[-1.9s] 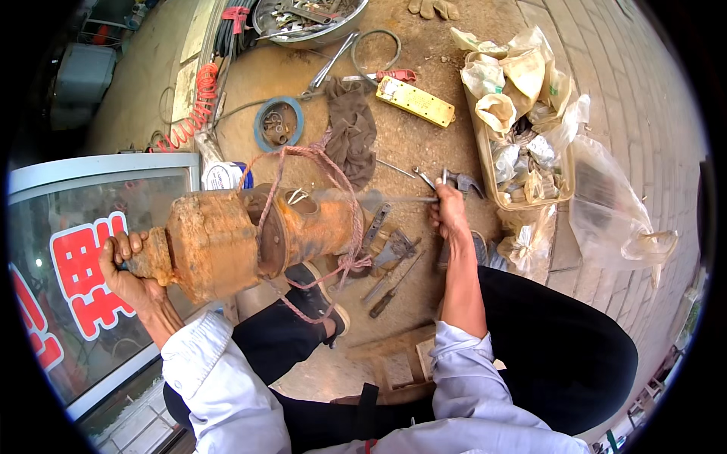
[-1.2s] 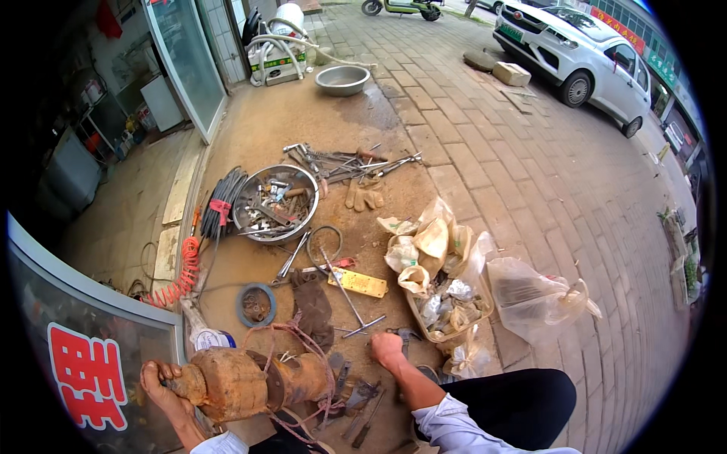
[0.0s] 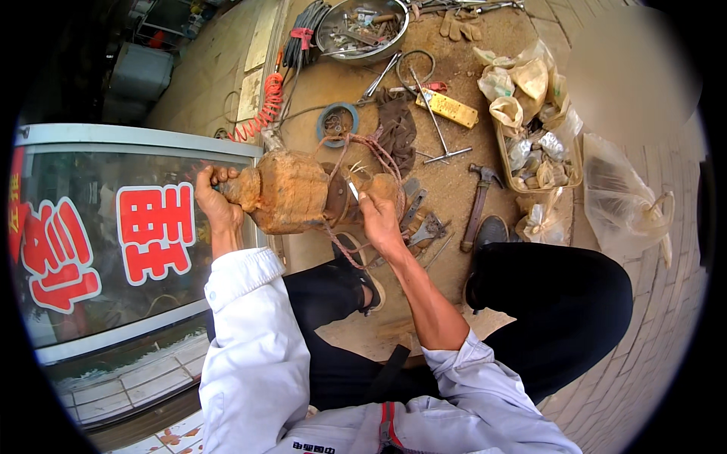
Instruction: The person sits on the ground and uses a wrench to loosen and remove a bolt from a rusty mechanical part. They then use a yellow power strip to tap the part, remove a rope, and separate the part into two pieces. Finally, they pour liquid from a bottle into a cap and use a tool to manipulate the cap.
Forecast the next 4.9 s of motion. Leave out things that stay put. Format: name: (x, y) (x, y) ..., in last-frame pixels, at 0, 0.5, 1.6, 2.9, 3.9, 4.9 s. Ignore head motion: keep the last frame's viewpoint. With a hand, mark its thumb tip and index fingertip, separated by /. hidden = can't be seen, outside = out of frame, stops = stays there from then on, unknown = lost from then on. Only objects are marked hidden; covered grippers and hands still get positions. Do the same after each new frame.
rusty pump body with rope: (304, 194) (306, 195) (311, 192) (276, 151) (304, 153) (301, 152)
small silver spanner: (354, 192) (337, 200) (391, 177) hidden hidden hidden
steel basin of tools: (361, 30) (361, 30) (361, 30) (357, 26) (376, 49) (385, 70)
left hand: (208, 165)/(210, 178) (202, 169)/(205, 183) (215, 169)/(223, 180) (233, 171)/(247, 201) (227, 175)/(238, 201) (227, 183)/(236, 176)
right hand: (361, 198)/(359, 208) (340, 213)/(344, 208) (395, 183)/(396, 187) (393, 61)/(393, 52) (373, 97)/(376, 98) (380, 127)/(380, 127)

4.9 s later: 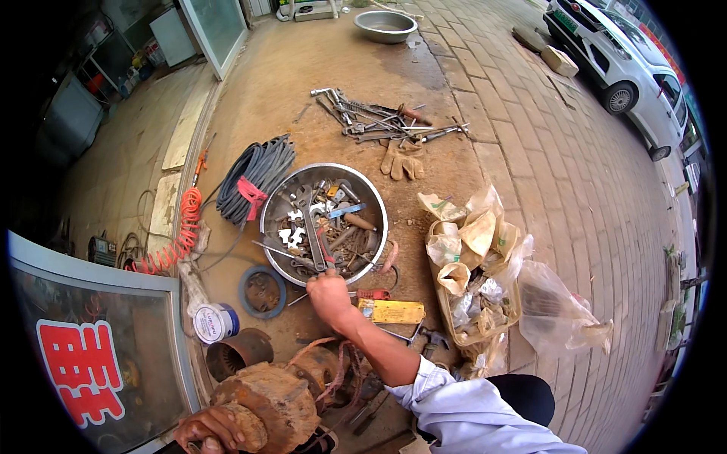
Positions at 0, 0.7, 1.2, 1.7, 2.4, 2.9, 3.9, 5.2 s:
rusty pump body with rope: (276, 402) (276, 399) (269, 399) (257, 389) (257, 386) (264, 391) (280, 404) (279, 400)
large adjustable wrench: (312, 233) (312, 233) (312, 233) (327, 215) (338, 205) stops
small adjustable wrench: hidden hidden hidden hidden hidden (294, 234) (369, 374) (310, 408)
left hand: (207, 444)/(213, 434) (211, 440)/(215, 444) (213, 441)/(220, 452) (205, 441)/(222, 451) (214, 442)/(219, 452) (215, 444)/outside (171, 381)/(182, 396) (170, 383)/(178, 395)
right hand: (316, 289)/(316, 287) (322, 287)/(321, 286) (321, 268)/(334, 250) (346, 236)/(349, 226) (333, 243)/(330, 241) (309, 262)/(305, 260) (368, 398)/(361, 393) (310, 415)/(310, 418)

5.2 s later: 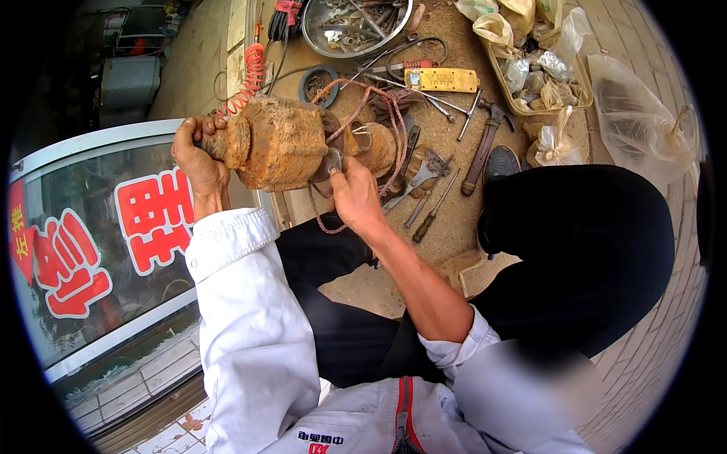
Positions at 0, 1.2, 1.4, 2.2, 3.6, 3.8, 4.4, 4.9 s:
small adjustable wrench: (335, 163) (334, 161) (334, 161) (333, 161) (337, 159) (338, 161) (346, 161) (342, 146)
left hand: (189, 120)/(195, 133) (189, 120)/(197, 135) (190, 122)/(199, 135) (190, 122)/(201, 131) (194, 120)/(207, 126) (193, 123)/(209, 129) (209, 124)/(225, 131) (213, 128)/(226, 129)
right hand: (333, 171)/(337, 180) (330, 170)/(339, 175) (326, 166)/(341, 177) (330, 171)/(336, 178) (336, 165)/(341, 177) (334, 167)/(341, 178) (339, 164)/(351, 176) (345, 155)/(358, 149)

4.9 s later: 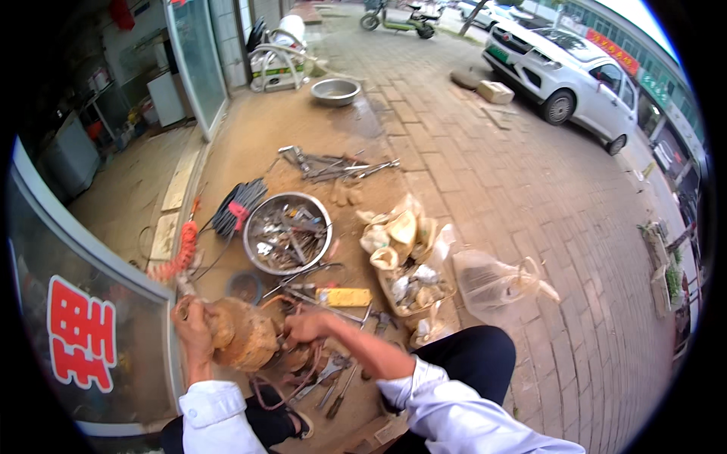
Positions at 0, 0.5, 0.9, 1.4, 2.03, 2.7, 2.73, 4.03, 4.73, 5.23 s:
small adjustable wrench: (282, 340) (298, 348) (284, 353) stops
right hand: (286, 348)/(291, 344) (296, 354)/(295, 361) (286, 359)/(288, 365) (280, 355)/(285, 364) (283, 356)/(283, 364) (281, 356)/(283, 362) stops

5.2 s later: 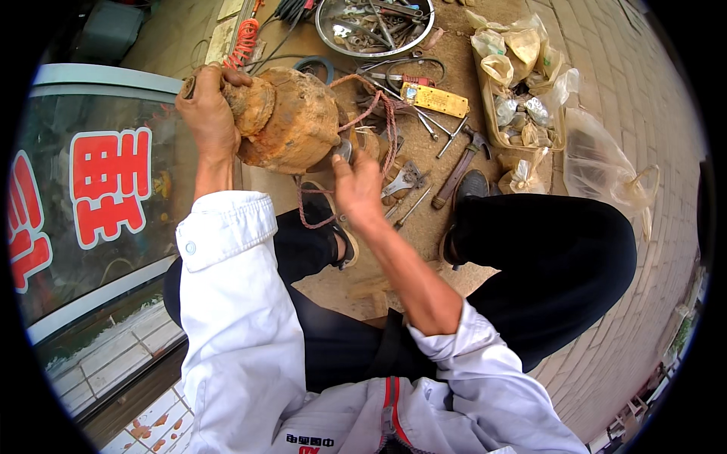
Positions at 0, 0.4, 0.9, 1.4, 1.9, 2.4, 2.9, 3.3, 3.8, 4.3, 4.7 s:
small adjustable wrench: (343, 150) (347, 149) (352, 140) (350, 135) (348, 132) (360, 146) (339, 154) (337, 153) (338, 151) stops
right hand: (342, 156)/(346, 167) (342, 157)/(346, 167) (348, 151)/(353, 159) (352, 145)/(361, 150) (351, 144)/(365, 144) (358, 155)/(377, 159) (338, 161)/(338, 185) (334, 160)/(332, 184) (336, 158)/(334, 181) (339, 155)/(340, 173) (338, 153)/(340, 169)

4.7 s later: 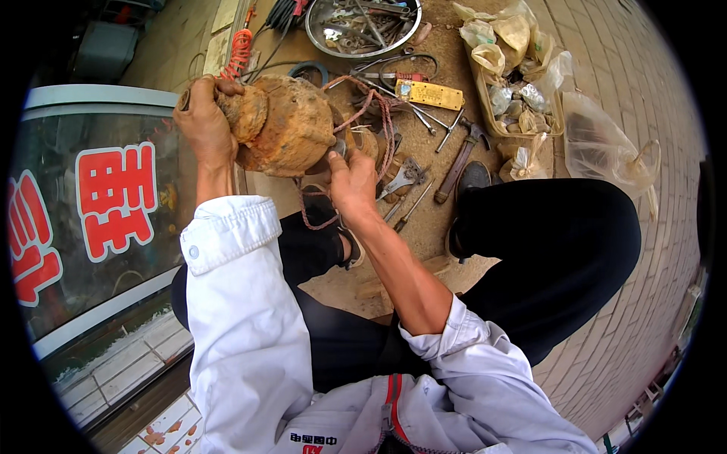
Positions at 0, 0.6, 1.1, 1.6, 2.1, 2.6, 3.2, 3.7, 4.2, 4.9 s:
rusty pump body with rope: (294, 126) (292, 125) (293, 124) (288, 125) (289, 124) (288, 124) (285, 123) (292, 124) (293, 125) (274, 134)
small adjustable wrench: (338, 149) (339, 147) (341, 149) (341, 150) (344, 146) (343, 142) (345, 136) (343, 141) (401, 159) (400, 166)
left hand: (207, 79)/(224, 87) (207, 79)/(225, 85) (208, 78)/(227, 84) (210, 79)/(227, 84) (212, 78)/(230, 85) (208, 77)/(225, 85) (210, 78)/(224, 89) (208, 78)/(225, 86) (192, 77)/(204, 86) (168, 86)/(168, 104)
right hand: (334, 154)/(337, 169) (335, 152)/(338, 168) (338, 156)/(343, 171) (341, 153)/(342, 162) (338, 151)/(347, 161) (340, 150)/(347, 160) (343, 146)/(348, 152) (338, 141)/(349, 141) (397, 161)/(404, 168) (391, 175)/(388, 181)

